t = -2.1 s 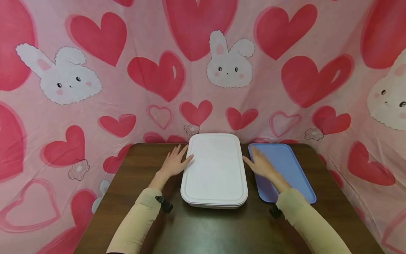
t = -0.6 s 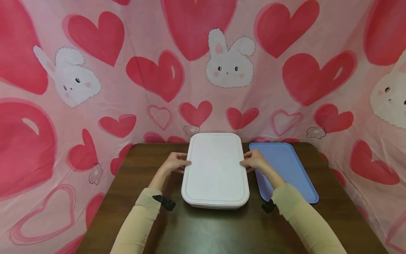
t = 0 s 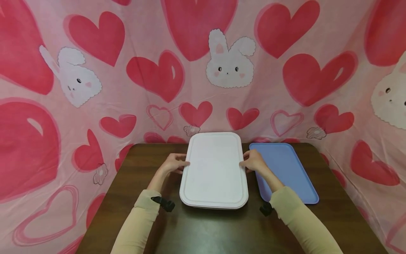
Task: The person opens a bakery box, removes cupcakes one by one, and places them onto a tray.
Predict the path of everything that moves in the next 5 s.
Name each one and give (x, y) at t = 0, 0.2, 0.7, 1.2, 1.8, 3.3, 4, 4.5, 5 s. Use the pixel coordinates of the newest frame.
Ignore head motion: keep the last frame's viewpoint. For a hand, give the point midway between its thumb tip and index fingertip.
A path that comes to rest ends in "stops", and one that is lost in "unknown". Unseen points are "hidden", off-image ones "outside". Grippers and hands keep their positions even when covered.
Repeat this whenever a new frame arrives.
white plastic box lid: (214, 167) (212, 166) (206, 165) (197, 167) (185, 171) (165, 175) (159, 169) (154, 171) (155, 174)
left hand: (188, 161) (186, 159) (179, 159) (170, 162) (157, 167) (140, 172) (136, 165) (133, 167) (135, 171)
right hand: (242, 163) (240, 159) (234, 156) (225, 157) (211, 160) (188, 160) (176, 165) (170, 169) (170, 173)

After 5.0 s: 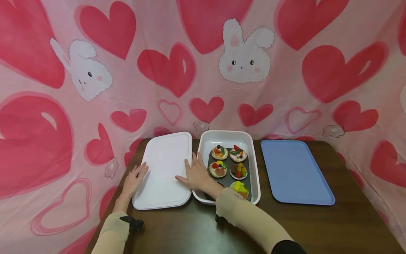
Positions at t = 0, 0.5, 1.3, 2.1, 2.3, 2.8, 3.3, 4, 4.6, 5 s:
right hand: (180, 169) (185, 172) (186, 171) (182, 167) (185, 165) (203, 157) (218, 153) (232, 150) (237, 152) (237, 159)

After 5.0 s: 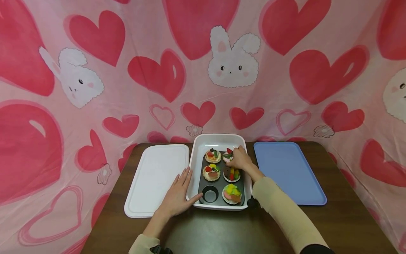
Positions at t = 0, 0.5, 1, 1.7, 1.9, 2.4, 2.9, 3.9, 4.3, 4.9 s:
white-frosted strawberry cupcake: (230, 156) (230, 155) (228, 155) (230, 152) (233, 151) (241, 148) (251, 148) (271, 149) (278, 149) (286, 148)
right hand: (230, 162) (230, 161) (228, 157) (229, 154) (231, 152) (241, 148) (250, 149) (272, 150) (279, 149) (289, 148)

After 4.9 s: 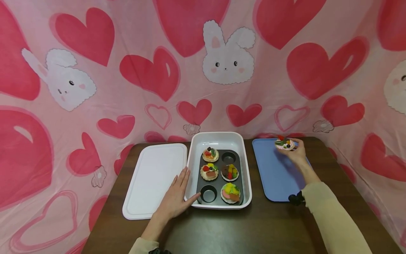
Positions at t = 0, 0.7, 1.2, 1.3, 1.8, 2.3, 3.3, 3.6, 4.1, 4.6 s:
right hand: (288, 145) (290, 146) (290, 147) (290, 147) (291, 148) (291, 147) (291, 148) (290, 147) (286, 152) (273, 157)

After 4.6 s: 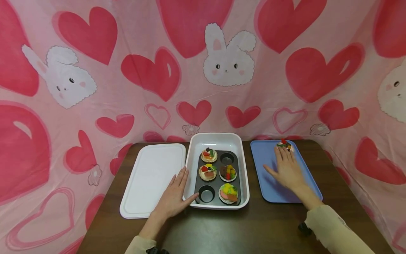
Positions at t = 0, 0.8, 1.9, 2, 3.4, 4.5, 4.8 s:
chocolate cupcake with fruit topping: (228, 173) (228, 173) (228, 173) (228, 173) (229, 172) (230, 167) (234, 164)
right hand: (271, 158) (241, 165) (225, 172) (226, 174) (226, 174) (227, 167) (231, 165)

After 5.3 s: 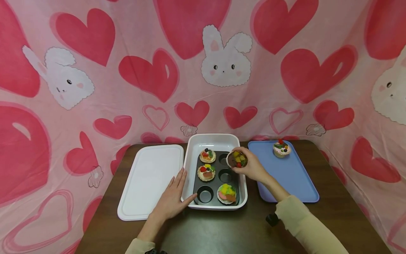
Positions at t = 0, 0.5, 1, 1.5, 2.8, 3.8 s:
chocolate cupcake with fruit topping: (237, 159) (243, 157) (249, 155) (252, 157) (277, 164) (286, 164)
right hand: (233, 161) (238, 158) (246, 156) (251, 158) (276, 164) (288, 166)

